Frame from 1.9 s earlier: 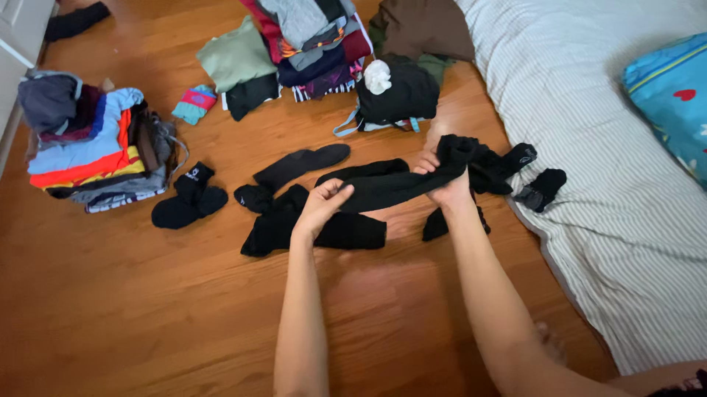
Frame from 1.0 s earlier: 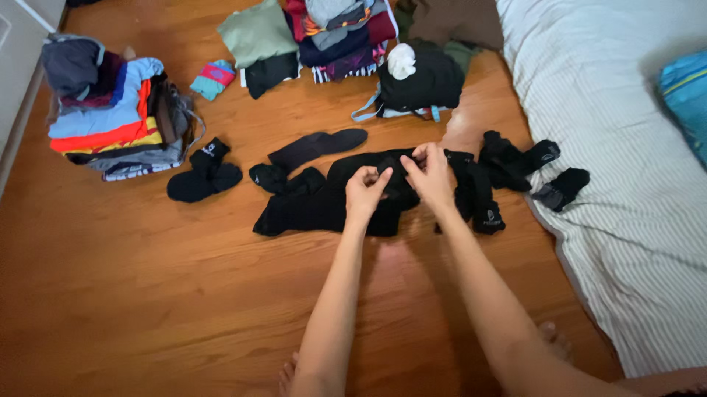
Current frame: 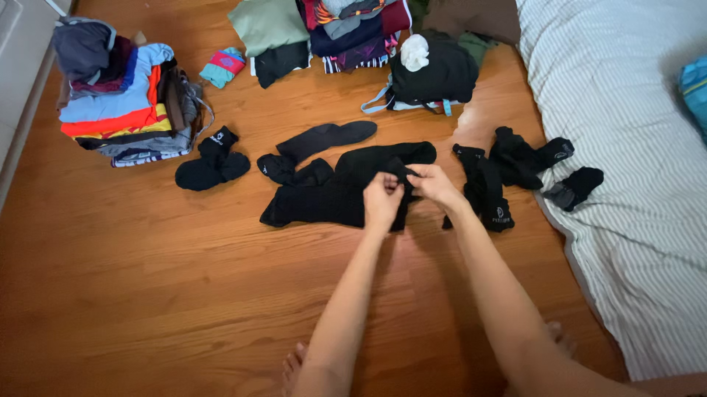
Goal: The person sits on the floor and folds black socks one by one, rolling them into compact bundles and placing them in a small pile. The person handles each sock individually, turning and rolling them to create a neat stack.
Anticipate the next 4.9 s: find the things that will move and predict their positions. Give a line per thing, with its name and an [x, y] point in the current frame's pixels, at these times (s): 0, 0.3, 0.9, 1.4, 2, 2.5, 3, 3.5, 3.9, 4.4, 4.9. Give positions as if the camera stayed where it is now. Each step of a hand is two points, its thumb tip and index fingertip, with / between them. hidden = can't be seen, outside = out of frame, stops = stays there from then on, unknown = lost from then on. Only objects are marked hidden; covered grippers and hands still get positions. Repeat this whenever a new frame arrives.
thin charcoal-black sock: [400, 175] [397, 175] [393, 177] [394, 174] [399, 166] [372, 168] [390, 176] [397, 170] [385, 170] [397, 176] [378, 187]
left hand: [402, 183]/[395, 180] [377, 171]/[378, 170] [379, 178]/[374, 165] [384, 178]/[375, 169] [354, 159]/[367, 170] [297, 161]/[305, 166] [366, 168]/[336, 158] [379, 165]/[385, 165] [377, 175]/[374, 165] [396, 183]/[386, 187] [365, 191]/[359, 188]
right hand: [408, 177]/[400, 173] [414, 171]/[409, 169] [407, 167]/[399, 168] [406, 180]/[410, 178] [447, 153]/[420, 153] [442, 174]/[426, 172] [424, 168]/[415, 168] [415, 162]/[407, 159] [397, 167]/[393, 160] [403, 172]/[405, 162] [381, 194]/[370, 174]

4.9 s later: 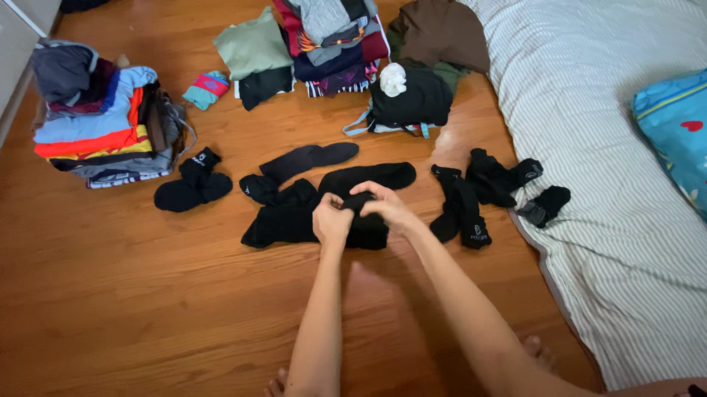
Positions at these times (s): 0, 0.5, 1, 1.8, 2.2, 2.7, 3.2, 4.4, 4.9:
thin charcoal-black sock: [359, 204] [364, 207] [366, 203] [345, 218] [337, 199] [344, 196] [339, 189] [426, 185] [413, 194]
black sock with white mark: [367, 176] [367, 176] [367, 176] [367, 176] [367, 176] [367, 176] [367, 176] [368, 178] [383, 180]
left hand: [347, 209]/[341, 206] [361, 210]/[354, 211] [360, 215]/[363, 206] [337, 189]/[349, 189] [294, 184]/[310, 186] [279, 181]/[289, 189] [264, 189]/[274, 197] [329, 195]/[320, 191] [358, 162]/[356, 157]
right hand: [362, 211]/[351, 192] [373, 210]/[367, 200] [374, 205]/[372, 190] [361, 200]/[344, 206] [354, 186]/[345, 190] [387, 181]/[387, 182] [398, 176]/[394, 180] [423, 176]/[424, 172] [406, 182]/[403, 165]

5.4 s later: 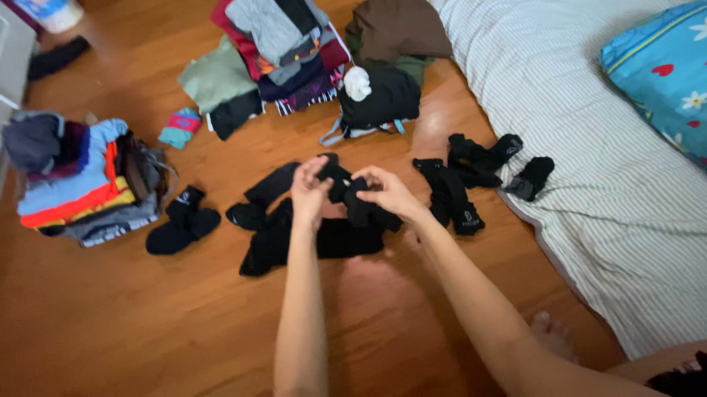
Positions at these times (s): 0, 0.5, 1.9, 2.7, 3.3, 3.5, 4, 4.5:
thin charcoal-black sock: [360, 204] [393, 208] [323, 183] [281, 184] [337, 159] [347, 163] [346, 174] [346, 174]
black sock with white mark: [338, 181] [354, 180] stops
long ribbed black sock: [318, 239] [294, 242] [359, 228] [350, 231] [357, 220] [345, 216] stops
plain black sock: [468, 161] [468, 161] [468, 161] [468, 161] [468, 161] [468, 161] [460, 149] [372, 166]
left hand: [333, 182]/[320, 160] [345, 231]/[331, 203] [332, 205]/[316, 184] [295, 192]/[284, 197] [339, 173]/[322, 160] [345, 179]/[321, 155] [379, 173]/[376, 164] [339, 164]/[344, 152]
right hand: [358, 196]/[353, 180] [391, 180]/[383, 185] [377, 222]/[373, 209] [367, 239]/[365, 222] [356, 216]/[351, 199] [417, 178]/[414, 162] [472, 147]/[477, 140] [408, 155]/[395, 149]

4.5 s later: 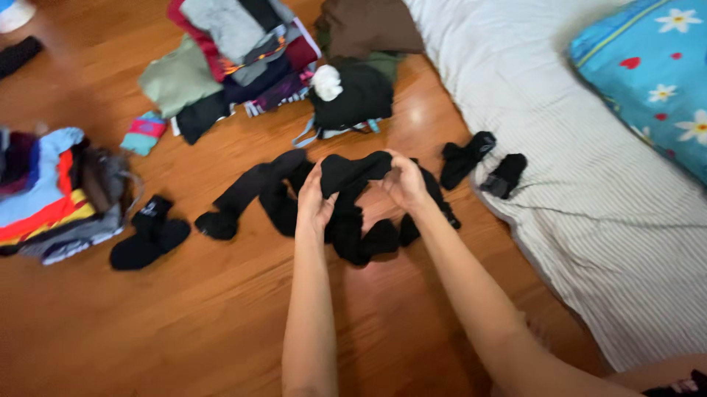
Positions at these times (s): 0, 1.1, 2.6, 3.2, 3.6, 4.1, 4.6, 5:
thin charcoal-black sock: [327, 181] [327, 181] [336, 186] [290, 189] [289, 208] [285, 233] [289, 230] [291, 235]
plain black sock: [353, 171] [295, 241] [286, 263] [286, 263] [286, 263] [276, 243] [270, 230] [266, 222]
left hand: [320, 169]/[325, 156] [282, 210]/[279, 199] [277, 220]/[277, 215] [229, 199]/[246, 191] [279, 204]/[306, 221] [262, 201]/[271, 191] [287, 206]/[295, 206] [279, 228]/[251, 228]
right hand: [390, 158]/[377, 153] [291, 219]/[293, 219] [350, 182]/[347, 184] [320, 196]/[317, 203] [308, 215]/[314, 214] [303, 240]/[307, 228] [297, 215]/[294, 198] [308, 217]/[303, 213]

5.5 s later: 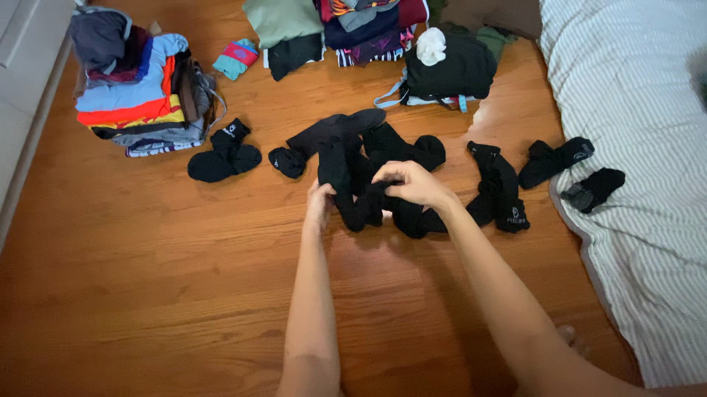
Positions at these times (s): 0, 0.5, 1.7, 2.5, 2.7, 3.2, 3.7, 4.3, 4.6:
thin charcoal-black sock: [370, 198] [371, 190] [364, 171] [359, 151] [353, 156] [355, 161] [368, 165] [361, 171] [358, 160]
plain black sock: [336, 176] [357, 178] [359, 187] [376, 212] stops
left hand: [333, 191]/[333, 173] [351, 177]/[351, 161] [341, 145]/[352, 148] [340, 149]/[346, 145] [329, 146]/[338, 141] [335, 153]/[337, 142] [339, 151]/[350, 157] [326, 146]/[338, 155] [348, 157]/[343, 147]
right hand: [385, 195]/[374, 186] [379, 187]/[375, 179] [375, 183]/[371, 176] [378, 148]/[374, 146] [381, 153]/[371, 147] [381, 150]/[362, 148] [394, 134]/[376, 153] [383, 144]/[367, 157] [370, 171]/[365, 158]

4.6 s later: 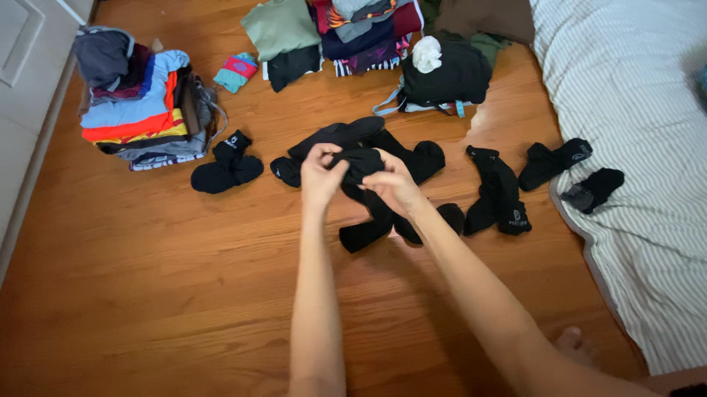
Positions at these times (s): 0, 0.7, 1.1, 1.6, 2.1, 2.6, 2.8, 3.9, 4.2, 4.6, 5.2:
thin charcoal-black sock: [357, 164] [360, 172] [359, 178] [361, 198] [360, 181] [399, 156] [399, 174] [399, 191] [409, 189] [334, 205] [390, 175]
plain black sock: [373, 218] [373, 218] [373, 218] [373, 218] [373, 218] [375, 223] [373, 212] [393, 214] [402, 204] [349, 218] [406, 187]
left hand: [347, 162]/[342, 152] [347, 168]/[337, 165] [349, 166]/[356, 161] [354, 165]/[362, 174] [333, 168]/[344, 175] [360, 238]/[336, 236] [348, 219]/[337, 215] [370, 172]/[365, 179] [400, 194]/[402, 166] [329, 170]/[324, 174] [387, 186]/[379, 172]
right hand: [368, 175]/[364, 162] [374, 169]/[373, 154] [367, 165]/[360, 159] [377, 174]/[354, 183] [372, 164]/[364, 175] [399, 165]/[401, 149] [398, 180]/[390, 164] [397, 177]/[405, 167] [412, 147]/[410, 146] [342, 211]/[342, 192] [397, 169]/[398, 163]

